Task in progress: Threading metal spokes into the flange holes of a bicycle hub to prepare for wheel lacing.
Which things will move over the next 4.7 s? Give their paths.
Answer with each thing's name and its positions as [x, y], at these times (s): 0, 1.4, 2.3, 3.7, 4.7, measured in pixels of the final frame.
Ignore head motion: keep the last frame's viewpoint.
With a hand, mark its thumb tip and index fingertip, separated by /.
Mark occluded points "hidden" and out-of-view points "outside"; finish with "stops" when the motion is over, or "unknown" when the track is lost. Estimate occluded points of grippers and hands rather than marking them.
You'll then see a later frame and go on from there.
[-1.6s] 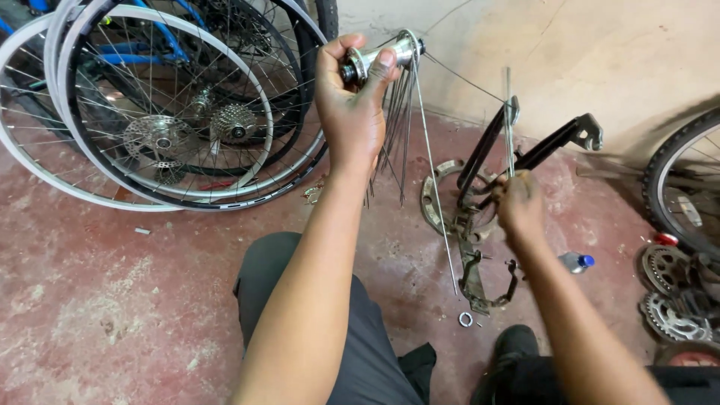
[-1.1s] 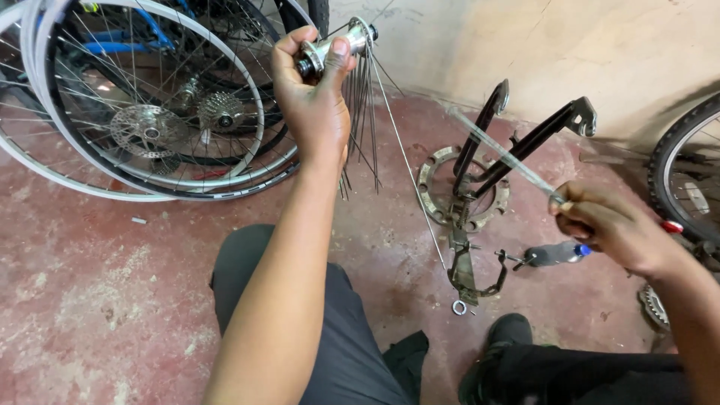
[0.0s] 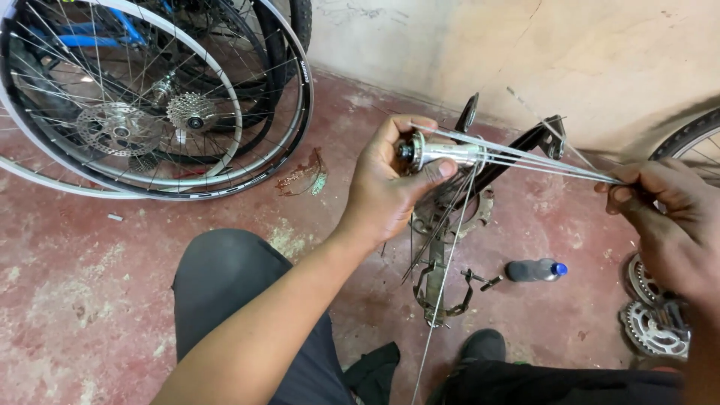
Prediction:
silver bicycle hub with dangling spokes: [447, 153] [452, 163] [463, 178] [436, 154] [429, 150]
bunch of metal spokes: [529, 159] [504, 154] [466, 135] [589, 106] [594, 108]
single metal spoke: hidden [499, 170] [451, 174] [458, 156] [459, 151]
left hand: [448, 172]/[431, 127] [458, 182]/[445, 150] [460, 171]/[465, 165] [428, 143]/[431, 135] [418, 135]/[424, 127]
right hand: [615, 187]/[606, 185] [579, 191]/[573, 199] [537, 194]/[524, 202] [586, 162]/[575, 161] [595, 161]/[582, 167]

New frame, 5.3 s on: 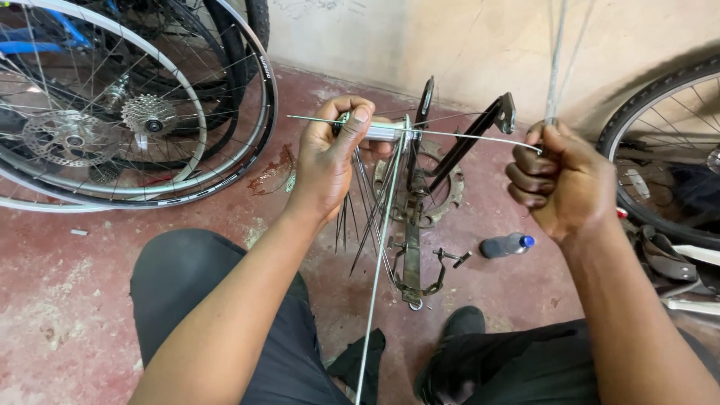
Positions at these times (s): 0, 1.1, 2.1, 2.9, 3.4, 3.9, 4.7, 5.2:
silver bicycle hub with dangling spokes: [379, 130] [408, 150] [397, 143] [418, 168] [416, 161] [404, 162] [387, 152] [396, 149]
bunch of metal spokes: [557, 73] [456, 83] [498, 72] [472, 82] [492, 74] [413, 97] [427, 76] [420, 78]
single metal spoke: [416, 130] [338, 138] [331, 133] [298, 149] [290, 153] [270, 140] [255, 128] [264, 113]
left hand: [365, 117]/[370, 109] [399, 164]/[396, 126] [389, 157]/[387, 130] [416, 175]/[416, 143] [410, 168]/[410, 134] [394, 166]/[394, 127] [332, 115]/[365, 119] [313, 108]/[357, 133]
right hand: [545, 124]/[537, 139] [469, 153]/[457, 152] [468, 153]/[462, 163] [438, 170]/[443, 164] [445, 161]/[453, 150] [415, 185]/[420, 170] [397, 188]/[413, 160] [409, 177]/[429, 150]

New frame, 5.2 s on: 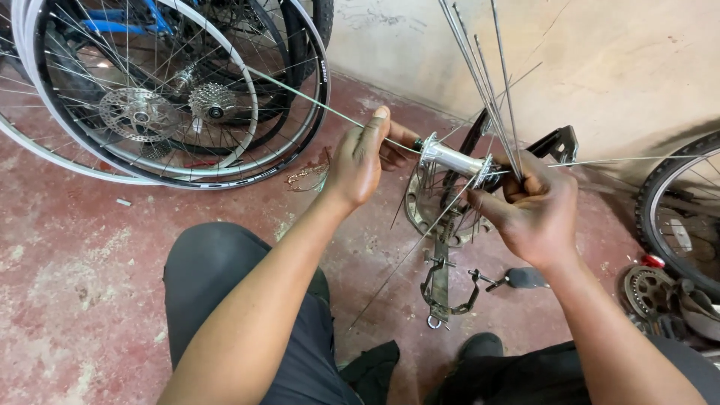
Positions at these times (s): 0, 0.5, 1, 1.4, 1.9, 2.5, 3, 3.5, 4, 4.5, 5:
silver bicycle hub with dangling spokes: [456, 161] [488, 138] [503, 137] [459, 165] [445, 147] [452, 130] [444, 121] [449, 124] [449, 129] [467, 155] [484, 194]
bunch of metal spokes: [493, 96] [558, 88] [565, 84] [478, 121] [523, 89] [535, 160] [543, 160] [544, 160] [550, 163] [518, 160] [518, 102]
single metal spoke: [332, 110] [402, 133] hidden hidden hidden hidden hidden hidden hidden hidden hidden
single metal spoke: hidden hidden hidden hidden hidden hidden hidden hidden hidden [487, 158] [437, 151]
left hand: [381, 111]/[416, 141] [375, 123]/[428, 162] [424, 147]/[416, 144] [460, 184]/[446, 146] [436, 155]/[432, 131] [447, 139]/[440, 113] [436, 130]/[430, 105] [439, 136]/[433, 109] [442, 141]/[436, 111] [458, 168]/[455, 137] [476, 180]/[485, 162]
right hand: [464, 190]/[490, 167] [492, 175]/[515, 157] [509, 171]/[533, 152] [481, 196]/[494, 182] [531, 175]/[523, 169] [590, 206]/[583, 219] [611, 207]/[601, 216] [614, 203]/[604, 218] [618, 206]/[614, 221] [575, 207]/[570, 221] [534, 187]/[530, 202]

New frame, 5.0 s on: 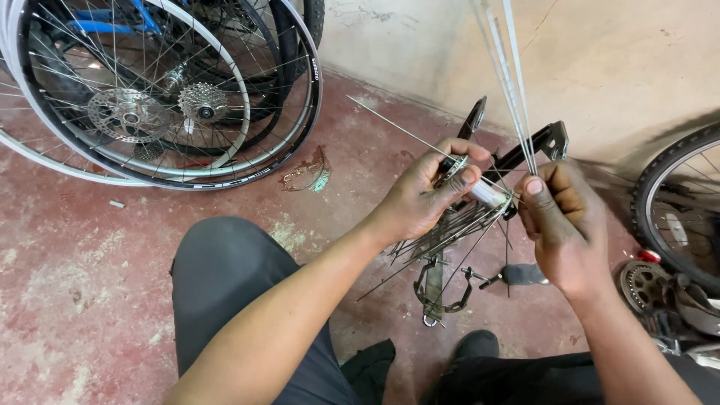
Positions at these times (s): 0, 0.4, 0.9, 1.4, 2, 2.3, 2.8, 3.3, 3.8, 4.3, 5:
silver bicycle hub with dangling spokes: [481, 189] [466, 178] [464, 178] [457, 172] [425, 145] [424, 145] [444, 167] [466, 167] [480, 162] [484, 157] [432, 170]
bunch of metal spokes: [514, 96] [553, 103] [538, 120] [546, 132] [558, 105] [591, 102] [529, 96] [584, 94] [601, 92] [603, 92] [504, 83]
single metal spoke: [433, 146] [431, 147] [422, 142] [417, 136] [394, 112] [390, 117] [410, 139] [426, 141] [337, 104] [377, 140] hidden
left hand: [473, 175]/[482, 157] [457, 153]/[464, 156] [458, 152]/[462, 157] [449, 145]/[456, 150] [412, 112]/[424, 118] [407, 115]/[418, 119] [416, 134]/[438, 141] [402, 112]/[451, 115] [297, 76]/[353, 83] [364, 109]/[400, 166] [402, 126]/[400, 113]
right hand: [531, 182]/[527, 197] [547, 171]/[540, 185] [536, 179]/[529, 188] [540, 181]/[529, 189] [522, 192]/[518, 186] [498, 201]/[501, 182] [452, 209]/[466, 183] [459, 198]/[478, 197] [466, 186]/[491, 200] [470, 181]/[497, 199] [417, 198]/[454, 193]

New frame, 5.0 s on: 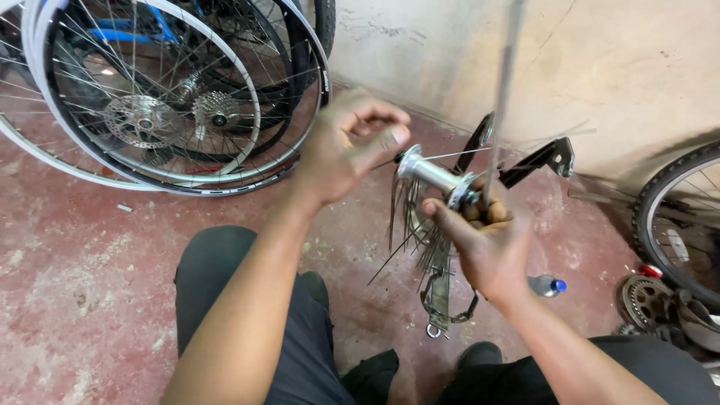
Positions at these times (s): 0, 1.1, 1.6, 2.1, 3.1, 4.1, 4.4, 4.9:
silver bicycle hub with dangling spokes: [434, 177] [460, 138] [486, 129] [448, 165] [421, 195] [531, 128] [538, 126] [456, 174]
bunch of metal spokes: [503, 96] [506, 75] [542, 78] [455, 129] [396, 189] [614, 78] [631, 80] [450, 187]
left hand: [406, 134]/[405, 122] [392, 143]/[386, 128] [478, 281]/[485, 267] [432, 171]/[434, 130] [414, 143]/[417, 150] [378, 188]/[401, 167] [362, 130]/[372, 116] [438, 188]/[446, 157]
right hand: [420, 203]/[455, 199] [451, 163]/[480, 167] [481, 154]/[510, 165] [447, 193]/[488, 209] [424, 217]/[447, 198] [525, 151]/[550, 154] [530, 154]/[564, 159] [464, 205]/[482, 179]

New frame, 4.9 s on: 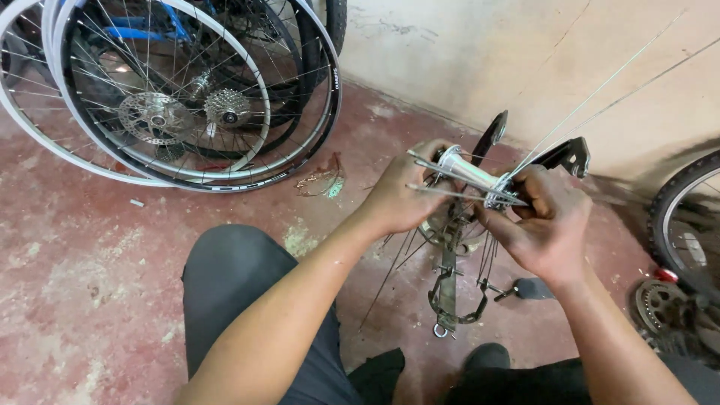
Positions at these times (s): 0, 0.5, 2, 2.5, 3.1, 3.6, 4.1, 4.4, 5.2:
silver bicycle hub with dangling spokes: [472, 174] [440, 157] [429, 132] [471, 183] [494, 209] [484, 190] [462, 164] [466, 170] [495, 203]
bunch of metal spokes: [467, 188] [457, 143] [491, 146] [444, 153] [459, 139] [593, 95] [594, 100] [576, 103] [427, 181]
single metal spoke: hidden hidden hidden [442, 156] [438, 176] [450, 171] [445, 153] [429, 153] [384, 160]
left hand: [453, 189]/[462, 157] [423, 160]/[437, 133] [413, 134]/[415, 108] [453, 184]/[460, 157] [475, 211]/[485, 181] [457, 167]/[470, 166] [433, 143]/[448, 141] [443, 153]/[451, 149] [488, 210]/[496, 186]
right hand: [481, 206]/[500, 180] [525, 191]/[523, 191] [571, 187]/[586, 197] [523, 204]/[531, 211] [527, 201]/[530, 207] [615, 170]/[618, 183] [578, 175]/[563, 194] [551, 190]/[544, 202] [502, 219]/[498, 204]

